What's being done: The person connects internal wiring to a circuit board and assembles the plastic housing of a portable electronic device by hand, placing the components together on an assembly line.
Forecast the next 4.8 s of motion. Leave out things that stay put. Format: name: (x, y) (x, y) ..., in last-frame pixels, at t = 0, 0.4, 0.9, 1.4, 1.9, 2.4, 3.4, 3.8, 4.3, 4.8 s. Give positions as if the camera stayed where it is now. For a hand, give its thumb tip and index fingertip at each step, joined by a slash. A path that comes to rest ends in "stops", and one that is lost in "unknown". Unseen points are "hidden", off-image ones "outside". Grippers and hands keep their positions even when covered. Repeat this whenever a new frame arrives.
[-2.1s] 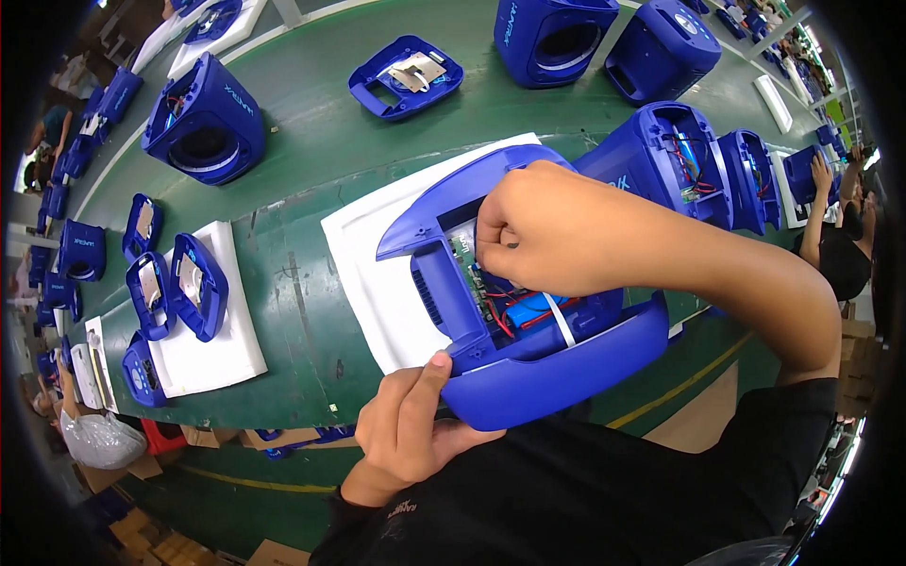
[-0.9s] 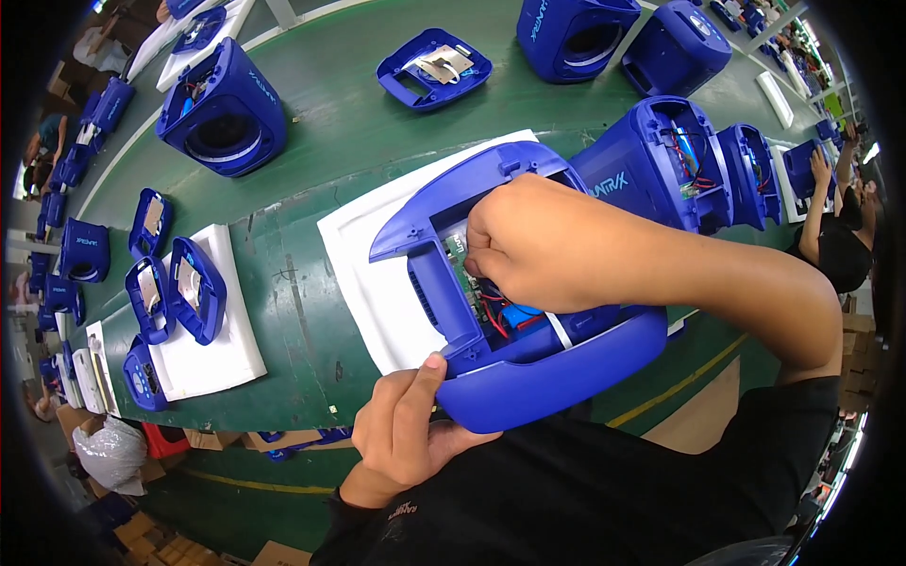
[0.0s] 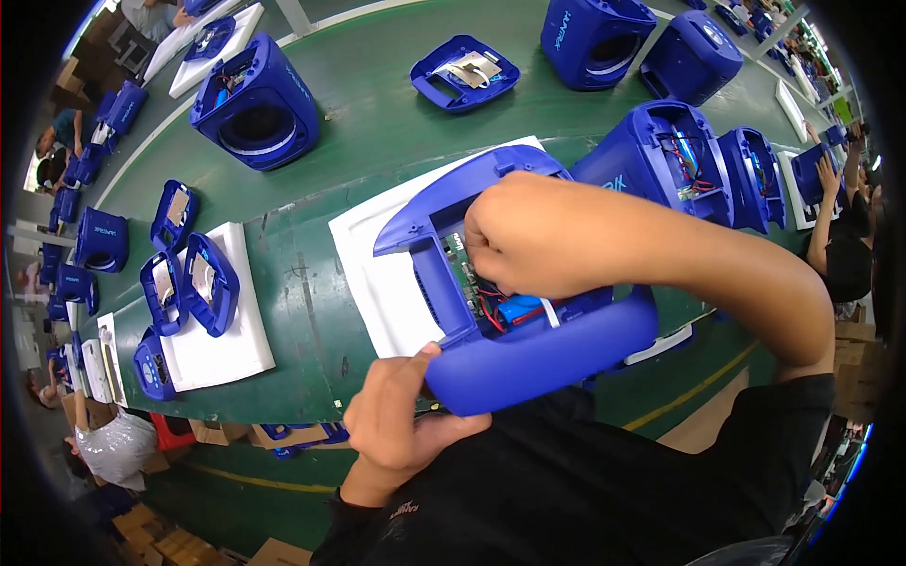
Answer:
blue speaker housing: (488, 252) hidden hidden hidden hidden hidden (454, 306) (414, 308) (254, 206) (269, 144)
blue top cover with buttons: (545, 359) (496, 280) (485, 266) (477, 261) (463, 266) (457, 271) (404, 293) (302, 374) (189, 223) (223, 121)
left hand: (480, 385)/(426, 345) (405, 283)/(369, 233) (392, 245)/(378, 230) (383, 241)/(374, 230) (365, 247)/(364, 227) (370, 255)/(368, 230) (334, 276)/(335, 245) (285, 330)/(281, 298) (161, 224)/(156, 201) (196, 131)/(202, 124)
right hand: (487, 252)/(507, 255) (614, 250)/(601, 170) (576, 230)/(564, 168) (568, 215)/(550, 162) (547, 229)/(534, 168) (538, 238)/(534, 168) (486, 304)/(514, 193) (333, 440)/(342, 312) (236, 233)/(235, 117) outside

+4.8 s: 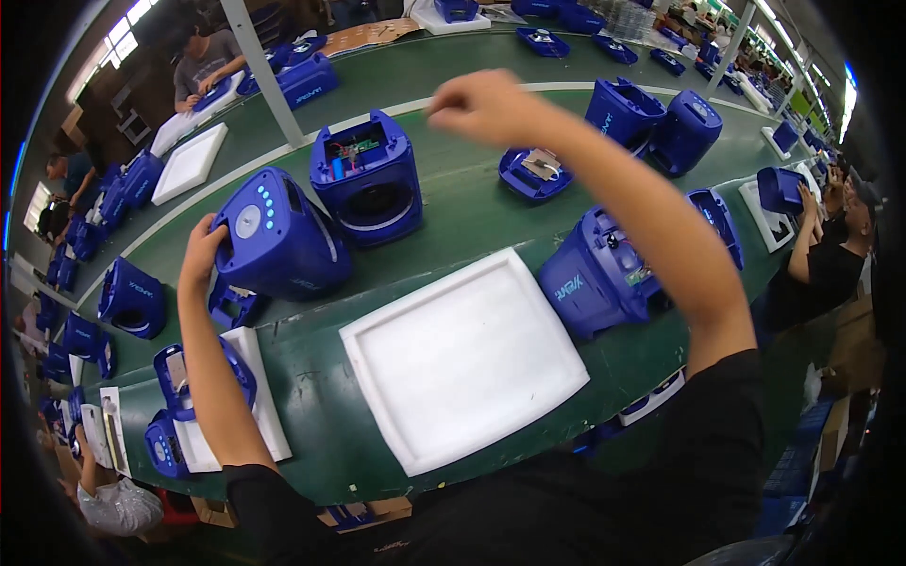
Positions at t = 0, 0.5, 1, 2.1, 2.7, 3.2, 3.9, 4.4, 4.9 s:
blue speaker housing: (290, 248) (368, 248) stops
blue top cover with buttons: (251, 222) (348, 214) stops
blue speaker housing: (623, 117) (629, 128) (628, 105) (438, 371) stops
blue top cover with buttons: (535, 171) (535, 171) (546, 164) outside (476, 536) (479, 528) (467, 523) (469, 525) (464, 534)
left hand: (223, 226)/(228, 221) (455, 217)/(464, 199) (535, 197)/(543, 180) (415, 565)/(392, 546) (475, 564)/(470, 537) (473, 557)/(477, 535) (467, 550)/(473, 532) (467, 547)/(464, 523) (475, 540)/(434, 510)
right hand: (439, 122)/(438, 111) (625, 115)/(639, 99) (644, 114)/(649, 85) (514, 439)/(482, 423) (467, 493)/(452, 482) (477, 501)/(465, 495) (474, 483)/(457, 476) (503, 465)/(484, 451) (502, 456)/(492, 444)

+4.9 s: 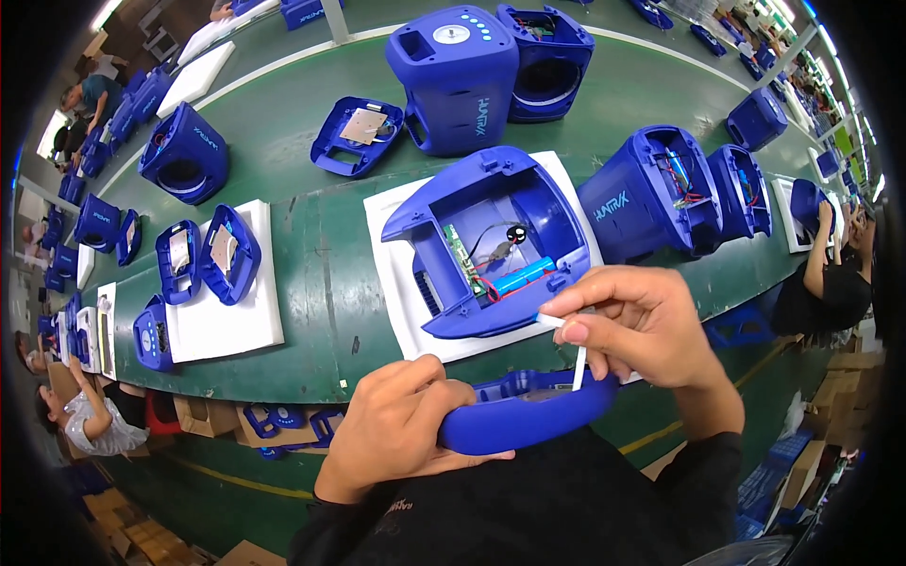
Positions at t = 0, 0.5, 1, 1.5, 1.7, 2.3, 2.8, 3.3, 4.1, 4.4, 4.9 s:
blue top cover with buttons: (524, 413) (520, 343) (510, 354) (500, 354) (497, 353) (491, 354) (483, 355) (477, 358) stops
left hand: (503, 448)/(465, 400) (456, 379)/(421, 337) (449, 381)/(417, 343) (440, 382)/(409, 345) (438, 382)/(404, 345) (431, 381)/(397, 343) (424, 382)/(391, 345) (420, 385)/(387, 347) stops
right hand: (567, 322)/(554, 310) (478, 230)/(491, 232) (476, 252)/(490, 254) (464, 259)/(475, 265) (456, 259)/(470, 264) (451, 253)/(465, 261) (444, 258)/(454, 264) (437, 259)/(457, 264) (429, 260)/(445, 269) stops

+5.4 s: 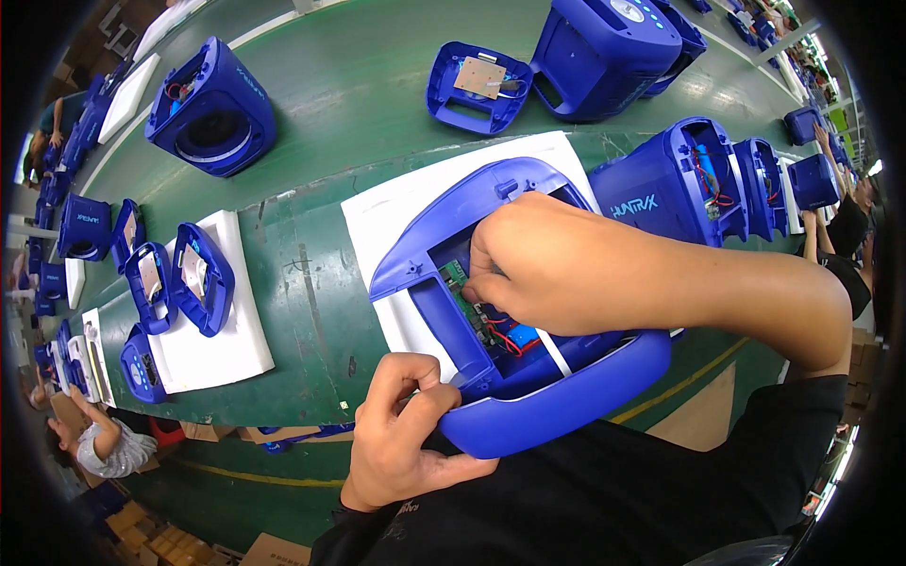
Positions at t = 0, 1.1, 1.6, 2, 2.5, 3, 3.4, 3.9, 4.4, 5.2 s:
blue speaker housing: (491, 275) (491, 275) (487, 293) (483, 307) (479, 323) (399, 290) (433, 69) (451, 36) (501, 22) (501, 22)
blue top cover with buttons: (559, 402) (560, 414) (544, 313) (511, 314) (425, 342) (320, 430) (422, 25) outside outside outside
blue speaker housing: (681, 48) (681, 48) (681, 48) (681, 48) (681, 48) (681, 48) (681, 48) (733, 55) (731, 50) hidden
blue top cover with buttons: (478, 89) (478, 89) (478, 89) (478, 89) (478, 89) (478, 89) (478, 89) (478, 89) (607, 70) (464, 183)
left hand: (491, 429)/(453, 399) (498, 434)/(441, 409) (444, 341)/(342, 258) (404, 300)/(363, 264) (339, 333)/(330, 281) (270, 366)/(246, 307) (342, 31)/(338, 9) outside (588, 122)/(600, 111) (399, 283)/(378, 210)
right hand: (491, 288)/(509, 289) (666, 342)/(660, 291) (642, 296)/(635, 224) (615, 252)/(594, 215) (509, 357)/(524, 237) (408, 466)/(409, 349) (490, 49)/(494, 3) (722, 28)/(717, 21) (732, 69)/(739, 60) unknown

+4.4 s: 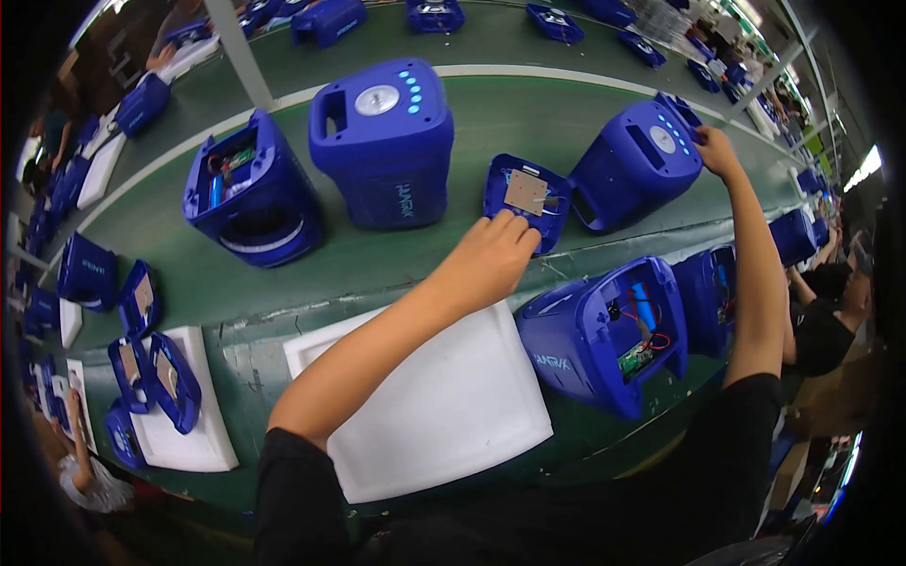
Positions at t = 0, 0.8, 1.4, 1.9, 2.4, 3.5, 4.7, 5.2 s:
blue speaker housing: (682, 120) (791, 249) (393, 447) (394, 449) (394, 450) (387, 457) stops
blue top cover with buttons: (527, 202) (357, 390) outside (411, 565) (391, 555) (402, 556) stops
left hand: (511, 254)/(524, 241) (316, 453)/(291, 403) outside outside outside/(360, 558) (371, 557)/(359, 551) (373, 545)/(371, 555) (375, 548)/(371, 558)

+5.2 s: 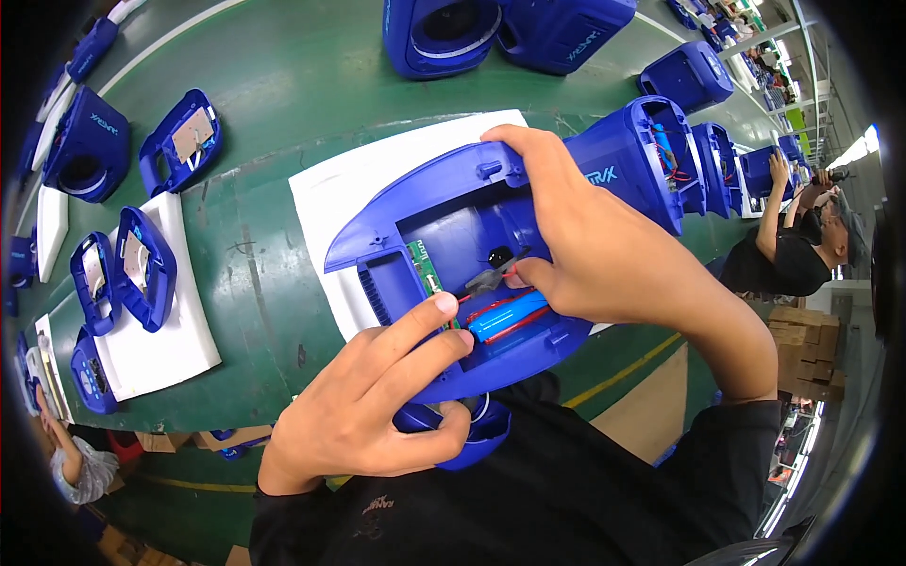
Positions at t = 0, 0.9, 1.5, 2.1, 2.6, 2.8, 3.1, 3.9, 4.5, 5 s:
blue top cover with buttons: (456, 432) (487, 470) (459, 467) (450, 471) (501, 488) (520, 475) (529, 408) (531, 419) (531, 410) (532, 407)
left hand: (437, 412)/(440, 425) (467, 495)/(486, 477) (441, 498)/(453, 474) (428, 491)/(432, 473) (438, 497)/(423, 479) (426, 473)/(397, 458) (439, 415)/(395, 382) (468, 413)/(401, 373) (463, 407)/(403, 371) (470, 406)/(404, 368)
right hand: (527, 260)/(500, 138) (469, 405)/(445, 398) (487, 374)/(444, 367) (486, 406)/(456, 384) (599, 449)/(593, 438) (614, 394)/(595, 361) (477, 285)/(480, 273) (472, 283)/(483, 290) (479, 267)/(481, 271) (481, 268)/(488, 274)

